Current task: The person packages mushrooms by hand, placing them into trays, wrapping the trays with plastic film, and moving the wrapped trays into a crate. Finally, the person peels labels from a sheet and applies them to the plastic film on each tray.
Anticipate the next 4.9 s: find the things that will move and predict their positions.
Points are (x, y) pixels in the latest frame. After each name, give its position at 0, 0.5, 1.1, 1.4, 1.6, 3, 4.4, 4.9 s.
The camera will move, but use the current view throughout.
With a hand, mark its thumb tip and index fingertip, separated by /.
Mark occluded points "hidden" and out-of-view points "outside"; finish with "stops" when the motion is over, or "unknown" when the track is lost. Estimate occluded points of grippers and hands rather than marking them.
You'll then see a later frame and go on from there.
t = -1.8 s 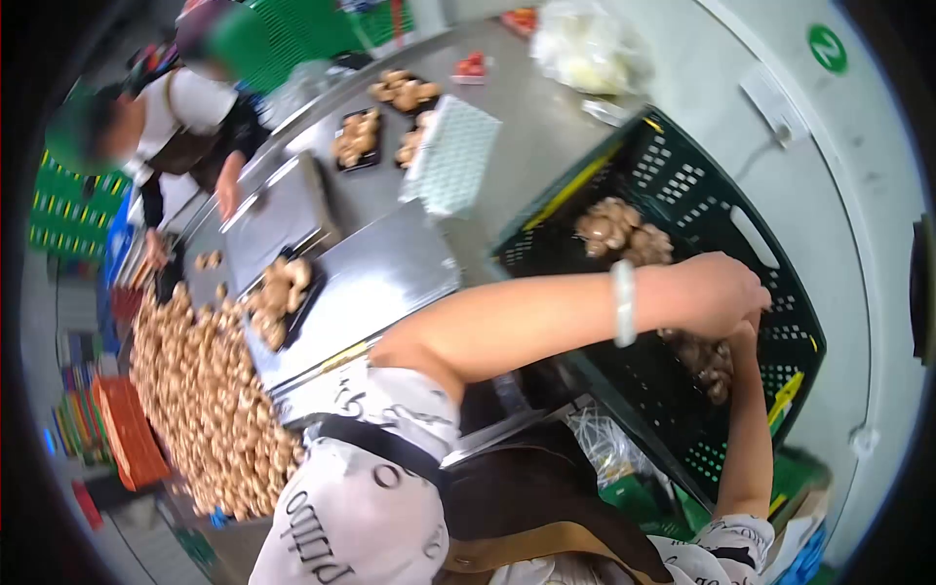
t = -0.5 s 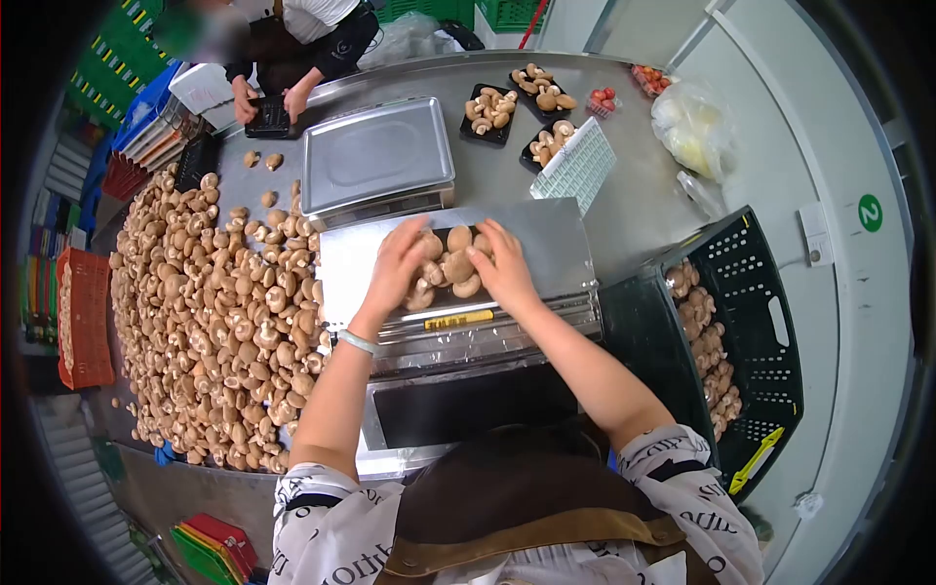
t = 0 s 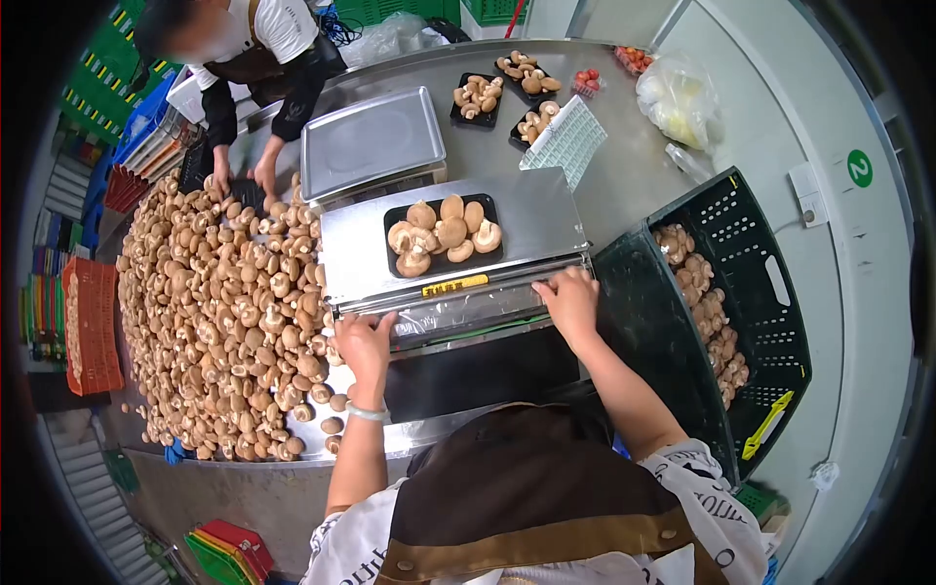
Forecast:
black tray of mushrooms: (443, 235) (443, 235) (452, 278) (463, 299) (479, 362) (573, 452) (634, 268) (641, 265)
clear plastic film: (465, 310) (437, 204) (452, 276) (462, 298) (471, 327) (473, 308) stops
left hand: (384, 316)/(371, 325) (312, 192)/(325, 198) (402, 249)/(403, 260) (388, 275)/(390, 295) (405, 330)/(412, 349) (571, 419)/(586, 388) (576, 327)/(576, 325) (579, 313)/(580, 312)
right hand: (538, 286)/(553, 285) (552, 169)/(544, 177) (477, 235)/(482, 239) (498, 242)/(502, 262) (510, 296)/(510, 316) (580, 446)/(561, 438) (651, 269)/(643, 273) (634, 272)/(649, 246)

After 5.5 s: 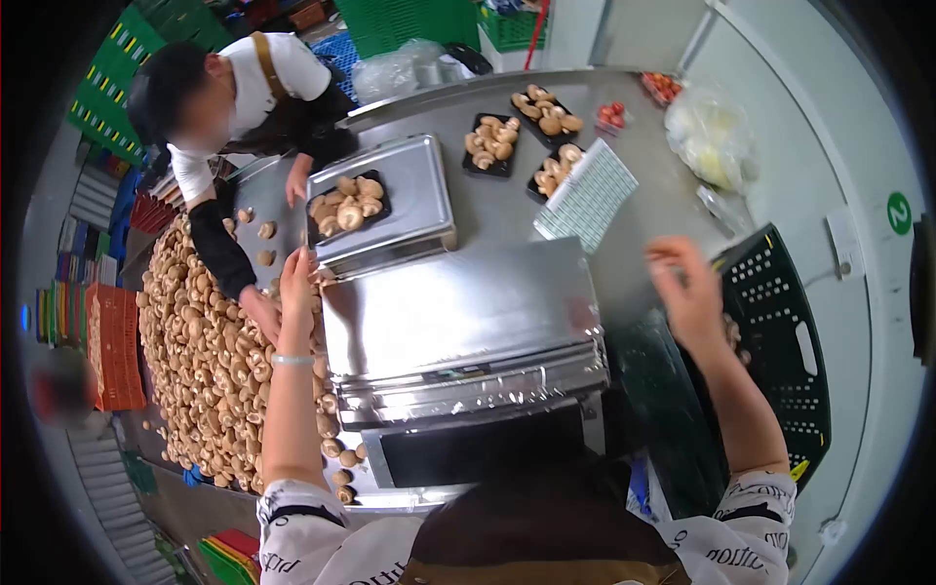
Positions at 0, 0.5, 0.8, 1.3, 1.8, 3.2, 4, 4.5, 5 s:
black tray of mushrooms: (348, 206) (354, 202) (376, 216) (454, 332) (453, 329) (459, 397) (488, 453) (531, 472) (559, 577)
left hand: (305, 251)/(313, 249) (307, 203)/(315, 211) (323, 217)/(329, 219) (392, 338)/(386, 323) (392, 395)/(385, 403) (386, 372)/(391, 382) (427, 456)/(416, 451) (467, 439)/(473, 430) (551, 553)/(564, 530)
right hand: (655, 269)/(652, 249) (371, 193)/(383, 176) (405, 213)/(420, 184) (519, 344)/(517, 301) (538, 377)/(550, 377) (501, 351)/(504, 355) (539, 430)/(542, 420) (607, 462)/(610, 462) (547, 577)/(532, 571)

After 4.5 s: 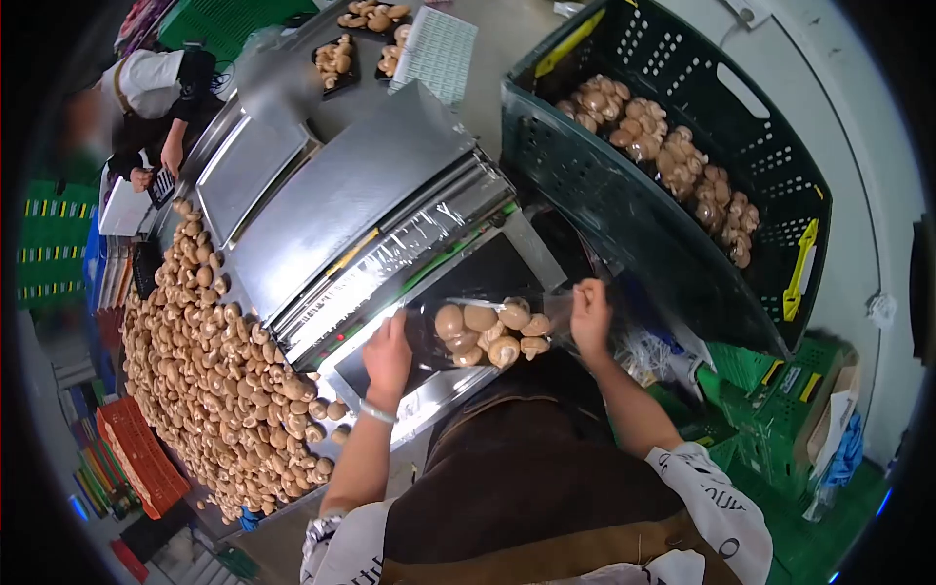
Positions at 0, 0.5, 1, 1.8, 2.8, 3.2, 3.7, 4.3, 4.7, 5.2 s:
black tray of mushrooms: (491, 332) (552, 438) (630, 338) (605, 181) hidden hidden hidden hidden hidden hidden
black tray of mushrooms: (393, 53) (393, 53) (393, 53) (393, 53) (393, 53) (393, 53) (395, 55) (320, 169) (317, 208) (317, 208)
sheet of labels: (434, 54) (434, 54) (434, 54) (434, 54) (417, 50) (515, 50) (526, 32) stops
clear plastic film: (398, 266) (398, 266) (398, 266) (398, 266) (398, 266) (398, 266) (398, 266) (398, 266) (398, 266) (348, 251)
left hand: (402, 322)/(401, 309) (510, 404)/(513, 365) (594, 363)/(600, 336) (528, 252)/(529, 247) (281, 149)/(287, 151) (348, 82)/(353, 86) (366, 59)/(369, 81) (271, 186)/(280, 193) (273, 299)/(271, 301) (241, 306)/(249, 320)
right hand: (575, 289)/(579, 288) (540, 445)/(519, 443) (686, 342)/(668, 258) (623, 177)/(625, 183) (386, 68)/(369, 73) (465, 63)/(462, 69) (404, 23)/(418, 31) (357, 124)/(373, 136) (413, 172)/(423, 158) (421, 157)/(431, 173)

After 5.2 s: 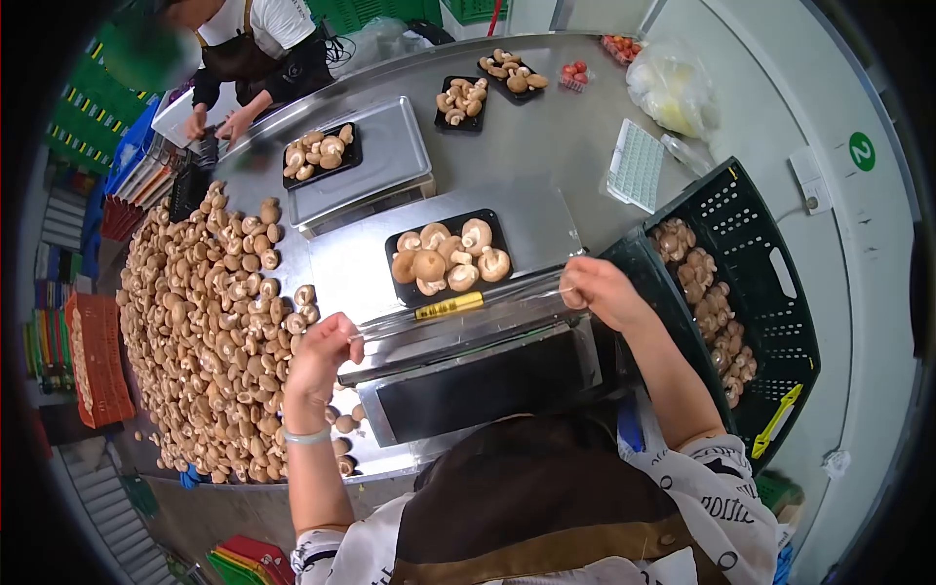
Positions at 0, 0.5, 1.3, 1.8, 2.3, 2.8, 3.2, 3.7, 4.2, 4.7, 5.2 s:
black tray of mushrooms: (448, 257) (449, 257) (502, 412) (504, 402) (547, 405) (627, 520) (720, 414) (691, 350) stops
black tray of mushrooms: (320, 154) (320, 154) (320, 154) (320, 154) (320, 154) (320, 154) (320, 154) (320, 154) (320, 154) (438, 260) (429, 263)
clear plastic film: (462, 310) (449, 260) (482, 362) (466, 322) (466, 322) (466, 322) (466, 322) (466, 322) (466, 322) (466, 322) (458, 327)
left hand: (347, 320)/(349, 336) (397, 235)/(395, 236) (431, 384)/(433, 405) (424, 394)/(417, 394) (496, 369)/(513, 354) (615, 505)/(628, 462) (640, 433)/(644, 419) (620, 372)/(622, 368) (366, 231)/(350, 213) (421, 260)/(410, 233) (342, 333)/(335, 338)
right hand: (570, 270)/(569, 285) (471, 211)/(478, 210) (529, 352)/(537, 358) (547, 367)/(553, 365) (588, 391)/(591, 385) (606, 483)/(589, 473) (734, 420)/(736, 375) (695, 349)/(688, 345) (741, 309)/(745, 302) (453, 278)/(459, 212) (552, 285)/(568, 272)

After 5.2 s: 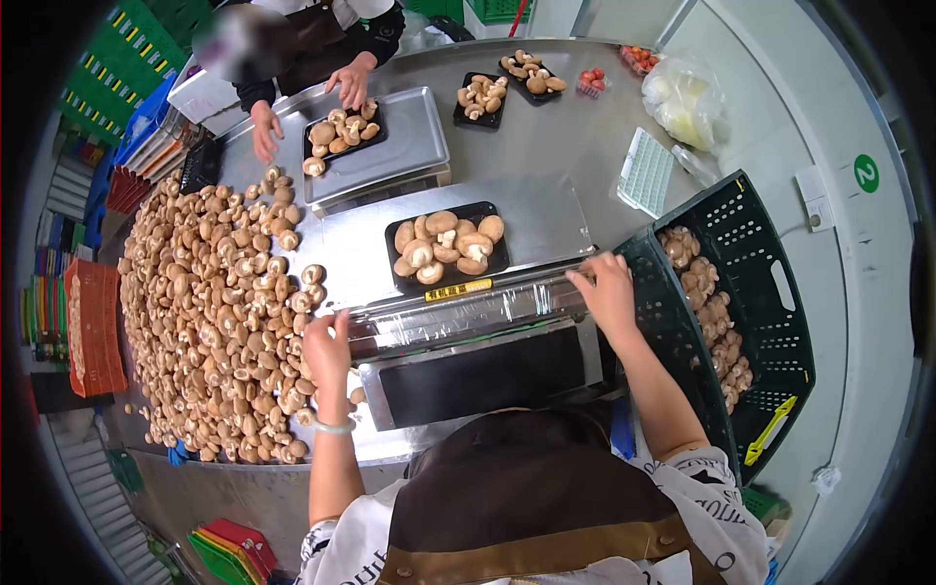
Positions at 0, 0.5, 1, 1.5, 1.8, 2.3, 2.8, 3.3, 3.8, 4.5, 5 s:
black tray of mushrooms: (446, 246) (446, 246) (449, 248) (473, 311) (493, 394) (498, 389) (545, 401) (646, 515) (792, 395) (688, 390) (710, 381)
black tray of mushrooms: (344, 133) (344, 133) (344, 133) (344, 133) (344, 133) (344, 133) (344, 133) (344, 133) (344, 133) (344, 133) (387, 213)
clear plastic film: (465, 314) (459, 290) (448, 253) (468, 307) (477, 346) (478, 307) stops
left hand: (351, 311)/(343, 315) (310, 286)/(319, 301) (400, 227)/(400, 229) (393, 291)/(399, 299) (432, 362)/(429, 376) (415, 382)/(408, 381) (504, 360)/(520, 337) (639, 508)/(651, 484) (691, 424)/(697, 418) (792, 461)/(816, 457) (427, 226)/(409, 202)
right hand: (562, 276)/(578, 266) (588, 248)/(585, 261) (472, 212)/(477, 212) (514, 262)/(516, 271) (525, 342)/(532, 356) (560, 361)/(563, 358) (581, 391)/(579, 388) (644, 457)/(637, 448) (808, 395)/(799, 383) (711, 382)/(699, 399) (686, 405)/(685, 399)

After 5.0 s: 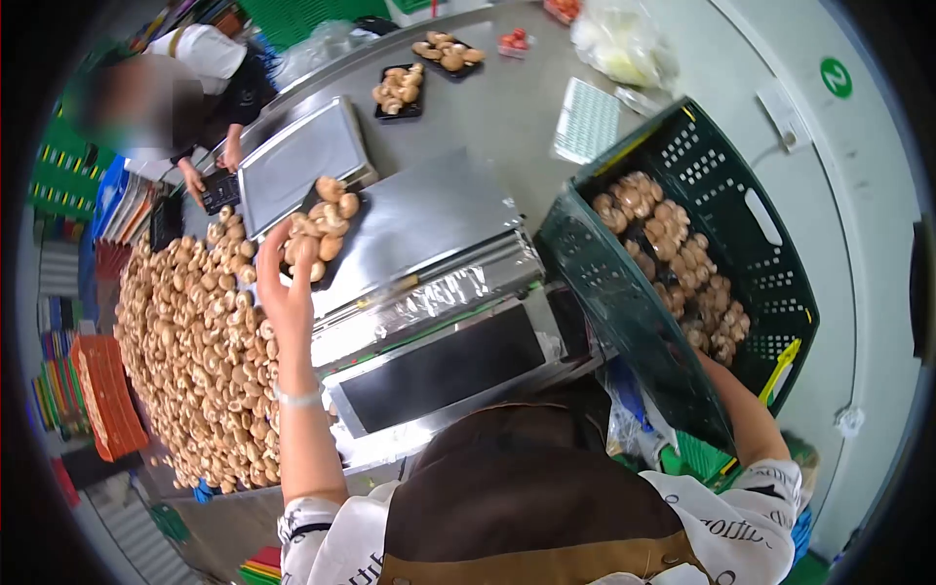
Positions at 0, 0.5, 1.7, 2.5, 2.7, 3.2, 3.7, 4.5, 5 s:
black tray of mushrooms: (319, 230) (387, 231) (344, 254) (393, 292) (386, 305) (446, 375) (477, 400) (558, 502) (601, 488)
clear plastic film: (427, 300) (427, 300) (379, 297) (401, 289) (398, 300) (415, 303) (415, 303) (415, 303) hidden
left hand: (308, 247)/(291, 228) (360, 242)/(346, 223) (245, 318)/(254, 334) (330, 280)/(335, 288) (312, 303)/(322, 315) (392, 365)/(386, 383) (378, 386)/(371, 388) (559, 451)/(565, 431) (627, 436)/(621, 436)
right hand: (672, 367)/(672, 360) (467, 255)/(464, 221) (483, 241)/(483, 253) (397, 249)/(413, 244) (393, 254)/(416, 261) (470, 327)/(480, 336) (561, 369)/(568, 362) (553, 488)/(540, 494) (598, 485)/(595, 492)

